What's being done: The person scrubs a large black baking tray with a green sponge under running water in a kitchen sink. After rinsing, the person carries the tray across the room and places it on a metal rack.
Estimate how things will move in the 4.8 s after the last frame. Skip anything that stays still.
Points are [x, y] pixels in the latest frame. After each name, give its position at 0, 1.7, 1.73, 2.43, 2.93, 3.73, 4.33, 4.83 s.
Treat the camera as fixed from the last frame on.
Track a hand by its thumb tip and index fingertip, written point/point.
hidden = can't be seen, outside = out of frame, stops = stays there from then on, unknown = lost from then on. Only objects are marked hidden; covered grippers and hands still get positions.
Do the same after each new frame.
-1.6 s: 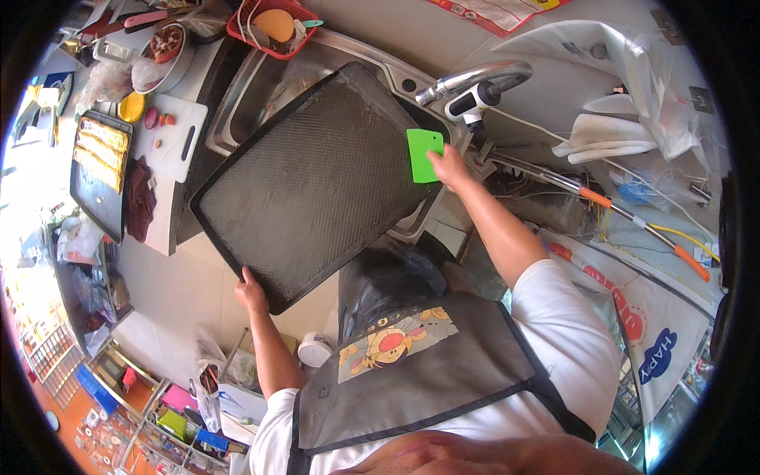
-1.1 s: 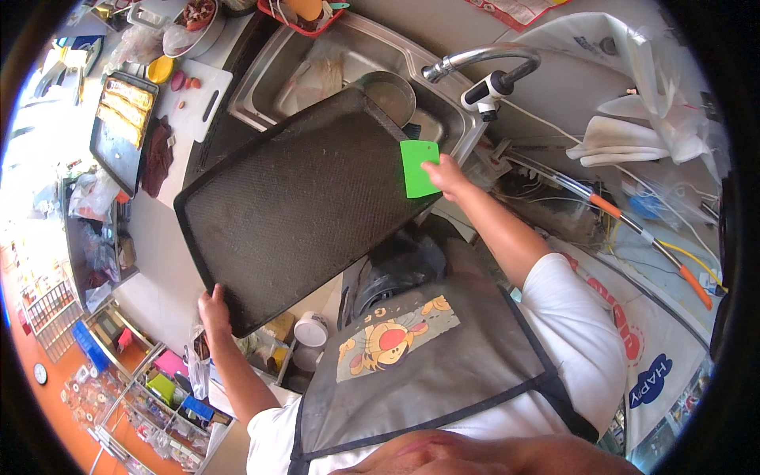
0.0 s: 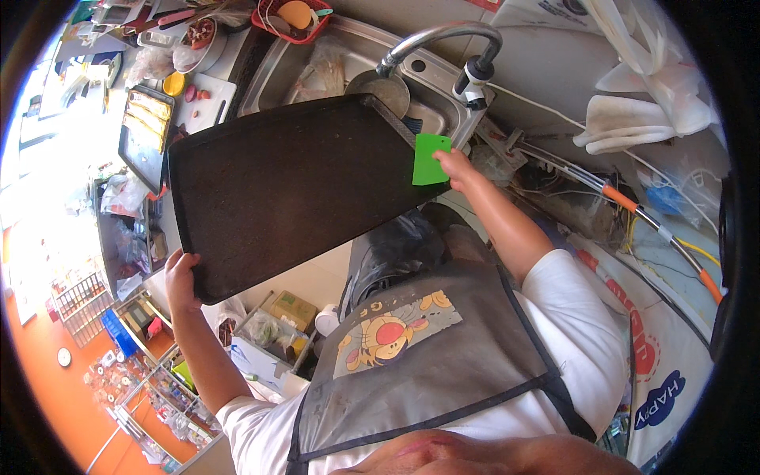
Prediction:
large black baking tray: [297, 192] [265, 216] [264, 215] [256, 227] [242, 225] [434, 286] [555, 368] [585, 376]
green plastic scraper: [431, 159] [421, 159] [421, 159] [422, 205] [425, 221] [501, 324] [537, 397] [546, 419]
left hand: [192, 257]/[197, 252] [183, 301]/[188, 295] [183, 300]/[188, 294] [180, 282]/[186, 273] [168, 282]/[172, 272] [297, 250]/[300, 221] [549, 337]/[551, 327] [606, 340]/[605, 335]
right hand: [433, 154]/[428, 156] [423, 149]/[418, 149] [424, 150]/[419, 149] [428, 200]/[425, 192] [430, 223]/[429, 210] [504, 328]/[505, 320] [538, 401]/[538, 395] [546, 422]/[545, 419]

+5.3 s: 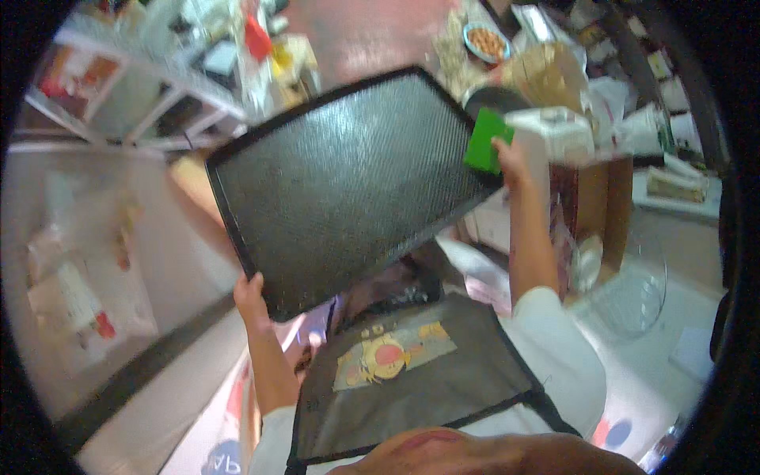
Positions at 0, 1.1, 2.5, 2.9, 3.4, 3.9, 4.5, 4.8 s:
large black baking tray: [350, 184] outside outside outside hidden hidden hidden hidden
green plastic scraper: [488, 140] outside outside outside hidden hidden hidden hidden
left hand: [260, 272]/[258, 258] outside outside outside unknown
right hand: [495, 137]/[491, 134] outside outside outside unknown

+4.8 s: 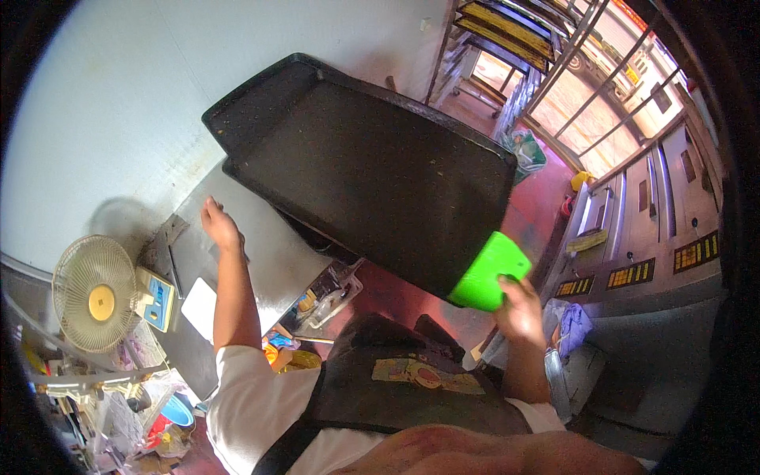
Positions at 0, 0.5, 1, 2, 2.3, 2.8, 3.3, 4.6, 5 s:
large black baking tray: [374, 176] [312, 135] stops
green plastic scraper: [490, 272] [424, 239] [527, 237] [580, 258] [578, 238] [588, 190] [577, 152] [561, 120] [551, 129]
left hand: [209, 201]/[217, 203] [261, 251]/[265, 249] [375, 275]/[369, 269] [500, 153]/[501, 156] [505, 172]/[505, 174] [527, 173]/[529, 176] [535, 192]/[536, 193] [586, 209]/[589, 209] [583, 219]/[585, 218]
right hand: [500, 283]/[496, 266] [434, 239]/[425, 230] [531, 236]/[525, 232] [582, 255]/[580, 259] [581, 236]/[578, 239] [590, 187]/[588, 190] [578, 150]/[577, 154] [561, 119]/[558, 119] [550, 128]/[548, 130]

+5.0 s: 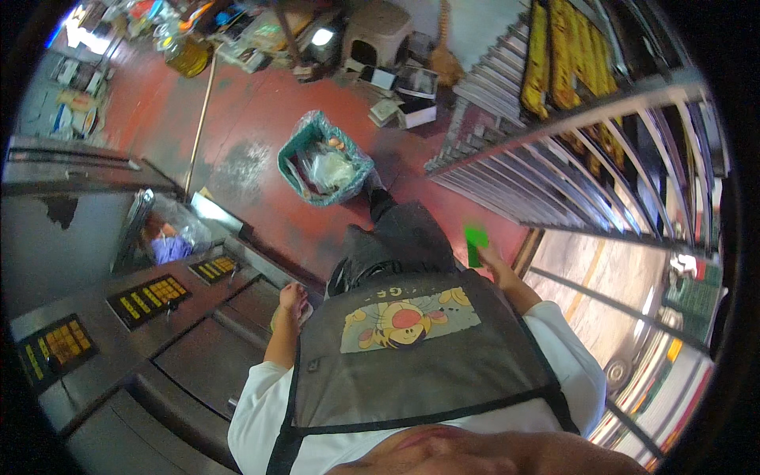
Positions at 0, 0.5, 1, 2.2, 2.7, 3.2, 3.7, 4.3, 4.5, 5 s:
green plastic scraper: [476, 246] [421, 134] [400, 106] [342, 46] [332, 29] [338, 18] [325, 28] [311, 45] [285, 51] [235, 68]
left hand: [297, 282]/[299, 288] [296, 288]/[298, 292] [288, 242]/[292, 242] [247, 202]/[247, 207] [218, 109]/[222, 110] [240, 152]/[243, 159] [191, 116]/[194, 116] [191, 154]/[192, 156] [176, 156]/[178, 158] [168, 194]/[169, 199]
right hand: [474, 240]/[474, 241] [416, 134]/[416, 134] [398, 100]/[401, 102] [337, 44]/[340, 46] [331, 27]/[336, 30] [330, 20]/[338, 25] [320, 27]/[323, 30] [312, 40]/[315, 42] [283, 48]/[287, 49] [234, 66]/[239, 66]

